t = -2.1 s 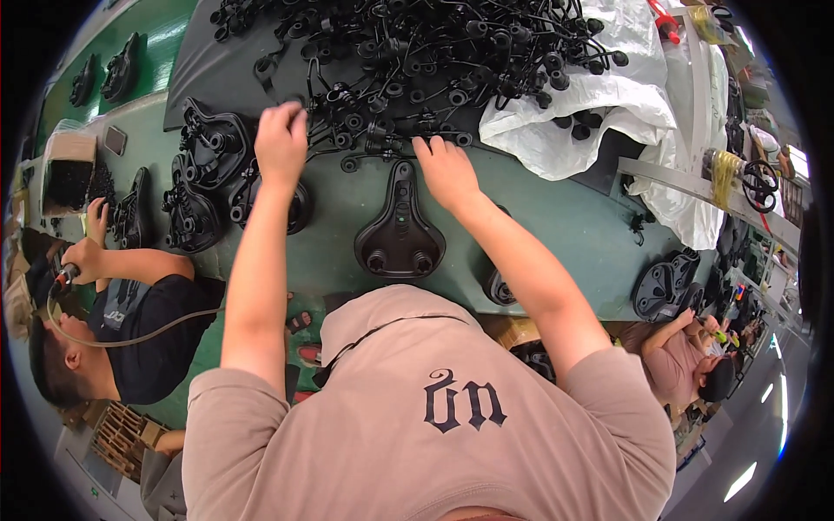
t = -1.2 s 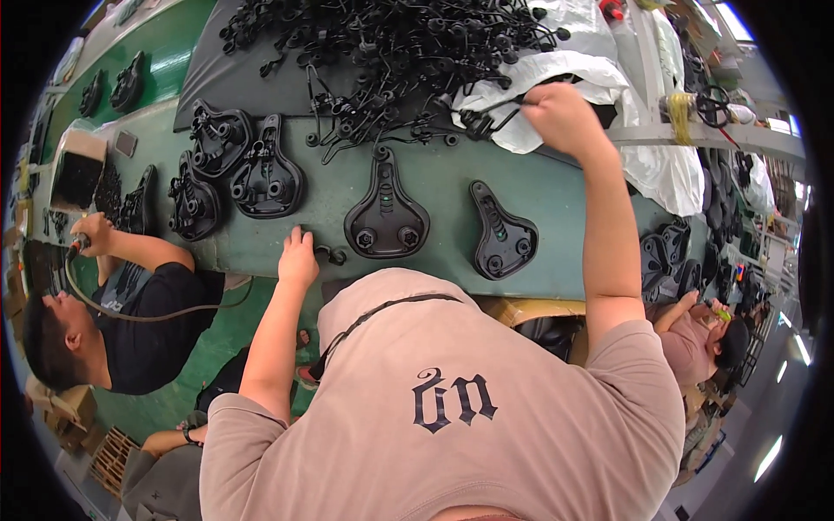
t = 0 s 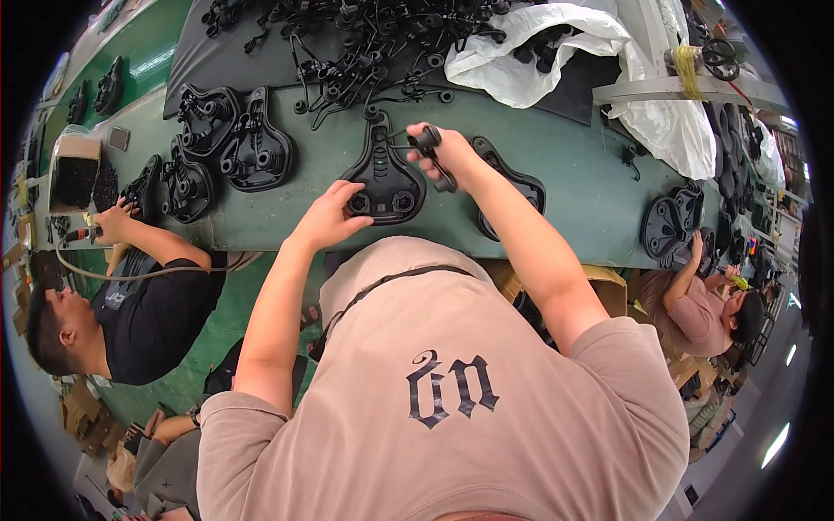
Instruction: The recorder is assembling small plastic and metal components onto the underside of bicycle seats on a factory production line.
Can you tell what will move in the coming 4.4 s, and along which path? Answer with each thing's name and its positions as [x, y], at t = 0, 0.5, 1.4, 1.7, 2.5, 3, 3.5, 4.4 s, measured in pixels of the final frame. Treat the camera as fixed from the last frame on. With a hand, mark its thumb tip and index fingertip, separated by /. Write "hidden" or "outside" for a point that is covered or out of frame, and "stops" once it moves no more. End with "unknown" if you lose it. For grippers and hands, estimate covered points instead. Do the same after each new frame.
black bicycle saddle: [382, 180] [376, 176] [372, 172] [370, 169] [374, 179] [302, 212] [207, 196] [191, 185]
black bicycle saddle: [511, 189] [511, 189] [511, 189] [511, 189] [511, 189] [511, 189] [511, 189] [397, 162]
black metal saddle rail: [424, 150] [373, 148] [362, 151] [361, 148] [367, 171] [294, 203] [202, 190] [185, 181]
left hand: [359, 214]/[361, 193] [361, 195]/[348, 170] [352, 163]/[336, 157] [367, 162]/[344, 157] [359, 217]/[355, 192] [309, 251]/[309, 243] [220, 217]/[220, 205] [369, 171]/[361, 155]
right hand: [409, 129]/[409, 144] [363, 170]/[389, 144] [380, 174]/[392, 142] [370, 169]/[384, 144] [396, 179]/[401, 165] [338, 214]/[335, 187] [433, 155]/[435, 136] [514, 71]/[536, 66]

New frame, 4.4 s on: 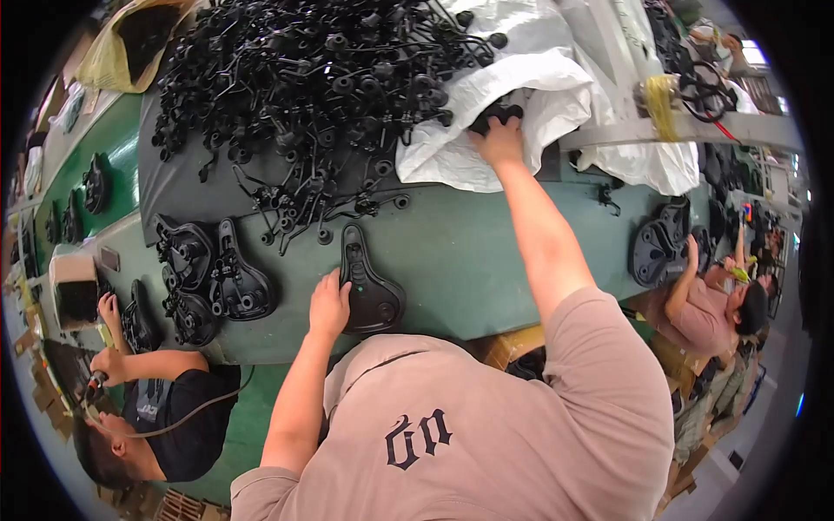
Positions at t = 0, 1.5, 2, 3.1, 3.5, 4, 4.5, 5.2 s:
black bicycle saddle: [366, 287] [344, 297] [344, 297] [358, 297] [356, 297] [361, 294] [356, 295] [353, 280]
black metal saddle rail: hidden [266, 217] [260, 238] [389, 250] [397, 262] [392, 246] [352, 268] [350, 265]
small black ring-ended bracket: hidden [192, 183] [209, 179] [348, 338] [344, 337] [344, 333] [345, 330] hidden
black rubber bumpers: [496, 117] [349, 323] [349, 323] hidden hidden hidden hidden hidden
black metal saddle rail: hidden hidden hidden hidden [368, 245] [380, 215] stops
left hand: [345, 286]/[335, 271] [244, 236]/[234, 228] [218, 179]/[204, 181] [352, 336]/[346, 317] [352, 335]/[346, 316] [353, 332]/[348, 311] [355, 333]/[345, 307] [351, 288]/[335, 279]
right hand: [468, 136]/[490, 122] [288, 240]/[280, 223] [251, 208]/[253, 200] [416, 272]/[413, 232] [407, 281]/[409, 249] [382, 255]/[394, 246] [352, 290]/[367, 258] [353, 291]/[360, 259]

